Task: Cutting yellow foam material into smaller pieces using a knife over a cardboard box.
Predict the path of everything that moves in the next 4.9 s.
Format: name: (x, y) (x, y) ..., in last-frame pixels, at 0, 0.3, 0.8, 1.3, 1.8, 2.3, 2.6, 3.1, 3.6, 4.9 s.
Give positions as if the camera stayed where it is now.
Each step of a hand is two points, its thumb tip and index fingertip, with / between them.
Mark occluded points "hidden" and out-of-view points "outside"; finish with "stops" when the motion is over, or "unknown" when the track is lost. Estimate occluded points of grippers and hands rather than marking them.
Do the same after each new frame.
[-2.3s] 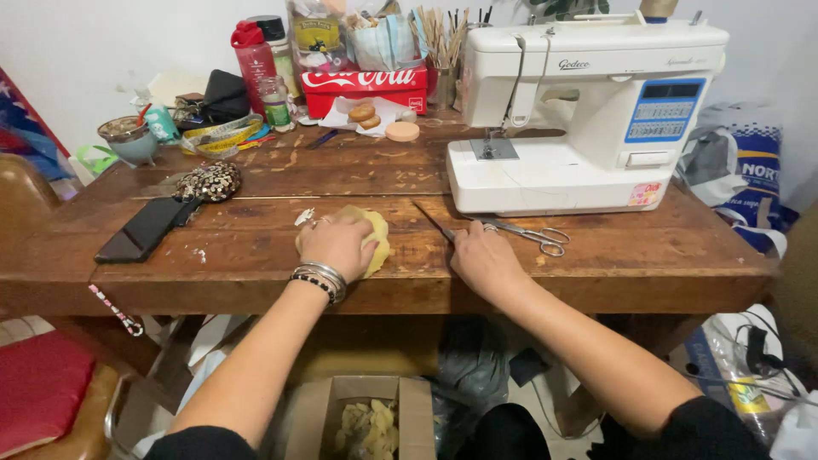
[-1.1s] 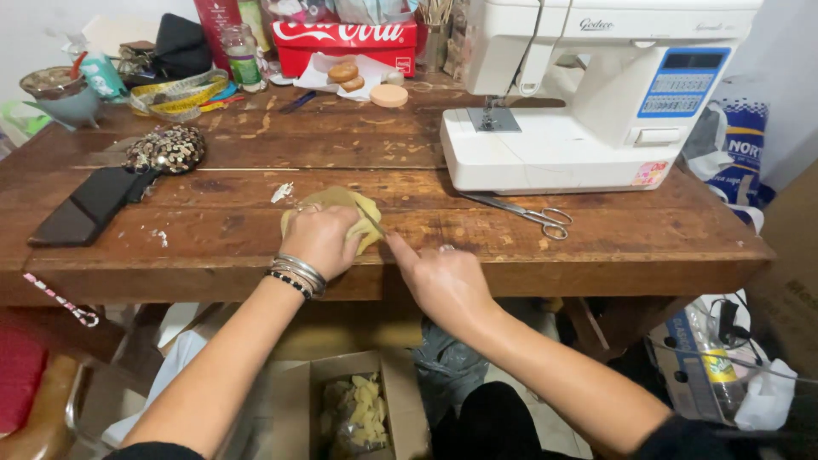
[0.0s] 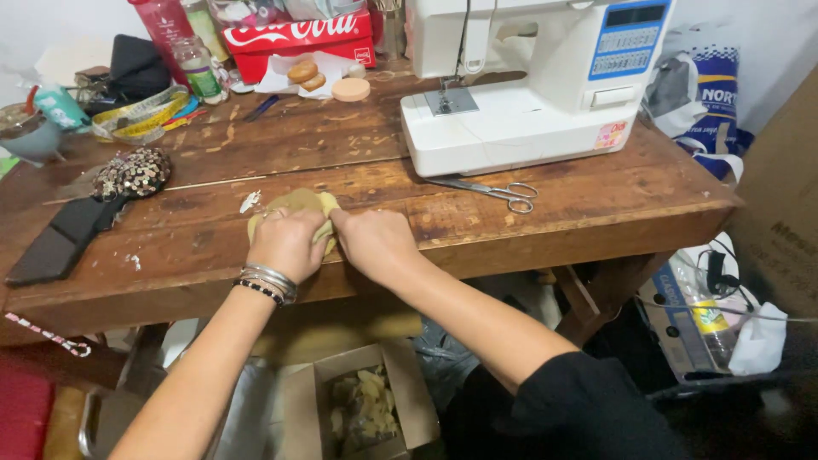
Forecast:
table knife: (335, 217) (350, 231) (356, 236) (368, 252) (339, 208) (341, 235) (345, 244) (346, 242) (346, 240) (361, 257)
large yellow foam chunk: (302, 217) (306, 218) (306, 217) (307, 218) (303, 217) (309, 225) (317, 226) (315, 225) (318, 227) (321, 228)
small yellow foam piece: hidden hidden hidden (349, 209) (337, 191) (355, 193) stops
right hand: (345, 230)/(338, 223) (372, 256)/(360, 240) (384, 264)/(370, 246) (406, 285)/(379, 258) (361, 229)/(347, 214) (375, 265)/(351, 238) (387, 277)/(358, 251) (385, 271)/(359, 248) (364, 255)/(351, 237) (395, 291)/(372, 261)

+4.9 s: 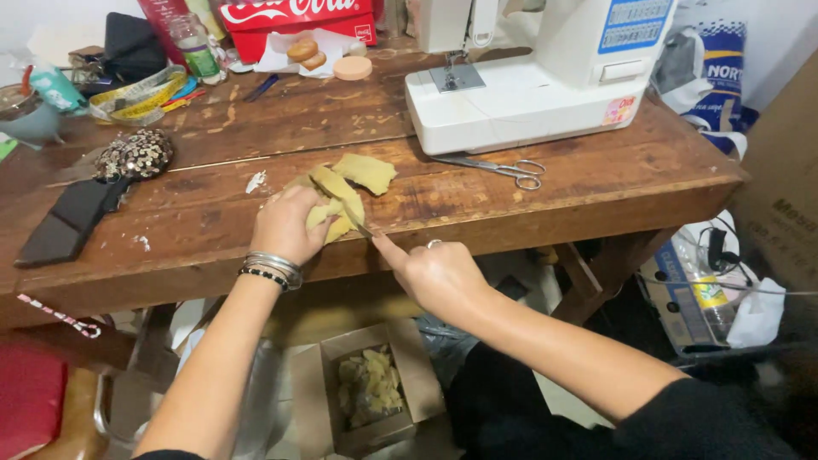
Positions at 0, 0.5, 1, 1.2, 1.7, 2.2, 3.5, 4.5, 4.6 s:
table knife: (369, 234) (374, 239) (367, 230) (410, 260) (288, 135) (306, 151) (317, 185) (325, 192) (312, 186)
large yellow foam chunk: (327, 207) (329, 208) (324, 205) (317, 196) (311, 214) (256, 246) (308, 204) stops
rounded yellow foam slice: hidden (352, 196) (350, 192) (320, 163) (348, 163) (342, 164) (312, 157) stops
left hand: (329, 221)/(321, 208) (331, 224)/(323, 210) (328, 218)/(317, 206) (311, 209)/(302, 197) (330, 240)/(305, 187) (256, 282)/(250, 243) (309, 211)/(315, 192) (315, 213)/(317, 200) (312, 214)/(313, 202)
right hand: (403, 267)/(381, 238) (408, 271)/(383, 245) (398, 261)/(375, 231) (455, 291)/(425, 262) (294, 152)/(290, 157) (314, 158)/(316, 154) (332, 197)/(330, 190) (338, 206)/(334, 198) (317, 195)/(317, 188)

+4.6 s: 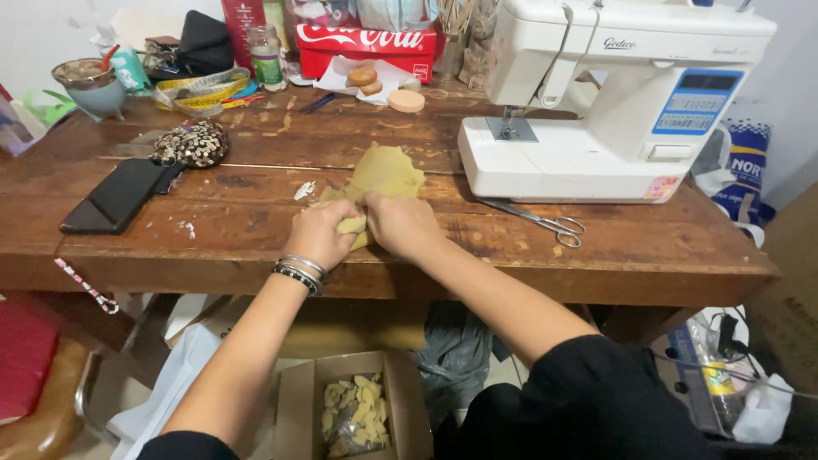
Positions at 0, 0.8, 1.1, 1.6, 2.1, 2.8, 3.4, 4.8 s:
table knife: (364, 204) (390, 228) (387, 235) (390, 250) (380, 225) (441, 281) (346, 174) (400, 217)
large yellow foam chunk: (348, 220) (358, 222) (357, 220) (358, 222) (351, 222) (344, 213) (345, 242) (351, 224)
rounded yellow foam slice: (387, 174) (387, 174) (387, 174) (387, 174) (387, 174) (387, 174) (434, 178) (437, 174)
yellow foam slice: hidden hidden hidden (377, 203) (376, 194) (367, 181) (398, 198) (389, 199)
left hand: (353, 230)/(356, 219) (354, 231)/(356, 220) (351, 229)/(353, 219) (349, 230)/(353, 219) (347, 231)/(352, 219) (339, 215)/(337, 200) (348, 251)/(345, 246) (352, 231)/(350, 218)
right hand: (368, 214)/(367, 207) (398, 248)/(397, 242) (403, 261)/(394, 243) (406, 274)/(400, 258) (391, 243)/(389, 237) (475, 308)/(453, 286) (353, 186)/(354, 186) (421, 242)/(407, 214)

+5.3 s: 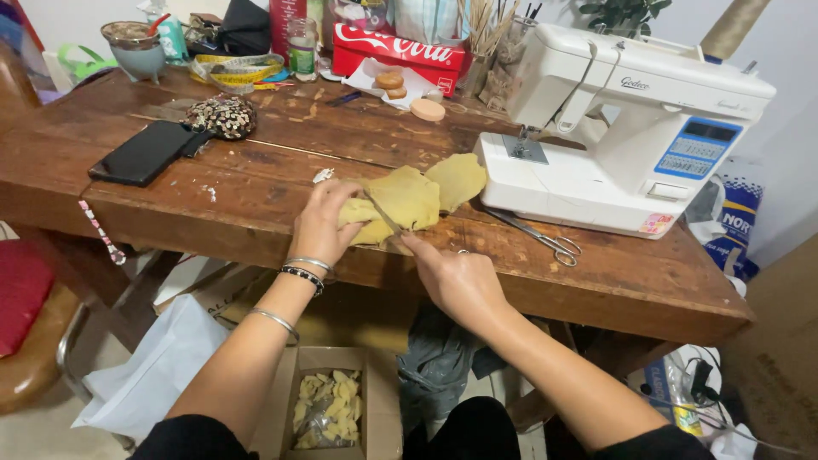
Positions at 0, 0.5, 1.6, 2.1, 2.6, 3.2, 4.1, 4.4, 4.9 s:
table knife: (399, 230) (386, 213) (392, 225) (384, 223) (379, 218) (378, 218) (420, 277) (392, 235) (358, 157)
left hand: (362, 224)/(360, 188) (360, 222)/(361, 214) (361, 225)/(363, 217) (365, 225)/(365, 217) (363, 226)/(365, 220) (358, 226)/(359, 215) (358, 217)/(353, 209) (358, 222)/(352, 211) (361, 251)/(353, 212)
right hand: (422, 264)/(408, 240) (405, 232)/(396, 221) (402, 249)/(400, 241) (393, 250)/(395, 242) (384, 237)/(388, 229) (384, 237)/(385, 229) (442, 302)/(433, 286) (406, 257)/(403, 248) (359, 164)/(360, 169)

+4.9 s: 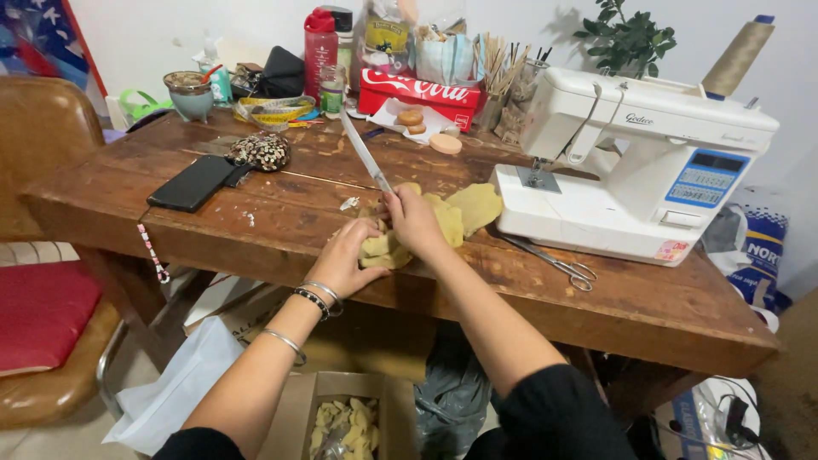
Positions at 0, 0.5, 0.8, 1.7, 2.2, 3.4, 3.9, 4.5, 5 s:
table knife: (385, 187) (396, 193) (437, 178) (394, 236) (401, 246) (393, 239) (394, 248) (408, 278) (410, 278)
large yellow foam chunk: (380, 247) (317, 270) (386, 233) (382, 244) (379, 243) (377, 245) (380, 244) stops
yellow foam slice: (412, 204) (404, 221) (414, 215) stops
left hand: (386, 273)/(379, 236) (307, 295)/(315, 266) (375, 255)/(383, 217) (376, 248)/(376, 239) stops
right hand: (385, 193)/(386, 197) (396, 199)/(393, 208) (435, 190)/(428, 185) (409, 254)/(405, 242) (419, 270)/(413, 257) (399, 255)/(397, 248) (400, 265)/(398, 257) (429, 308)/(421, 290) (428, 307)/(421, 291)

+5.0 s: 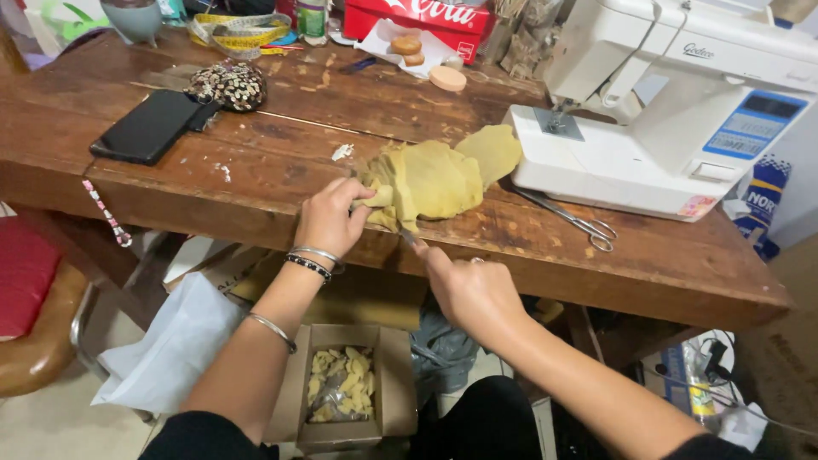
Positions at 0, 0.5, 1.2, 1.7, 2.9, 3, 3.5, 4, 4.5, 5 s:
table knife: (414, 243) (412, 240) (435, 202) (408, 139) (393, 204) (382, 190) (403, 209) (413, 228) (411, 229) (403, 220)
large yellow foam chunk: (380, 199) (376, 199) (364, 191) (335, 189) (374, 198) (372, 194) (375, 199) (378, 196) stops
left hand: (365, 209)/(368, 199) (362, 209)/(364, 198) (355, 201)/(353, 184) (322, 199)/(317, 182) (373, 202)/(371, 193) (371, 200)/(371, 195) (372, 202)/(375, 201) (370, 206)/(372, 203) stops
right hand: (435, 276)/(426, 258) (434, 275)/(428, 259) (448, 229)/(437, 209) (403, 147)/(398, 156) (413, 234)/(408, 221) (392, 209)/(398, 205) (417, 226)/(414, 214) (433, 251)/(427, 238) (431, 251)/(424, 235) (419, 242)/(409, 224)

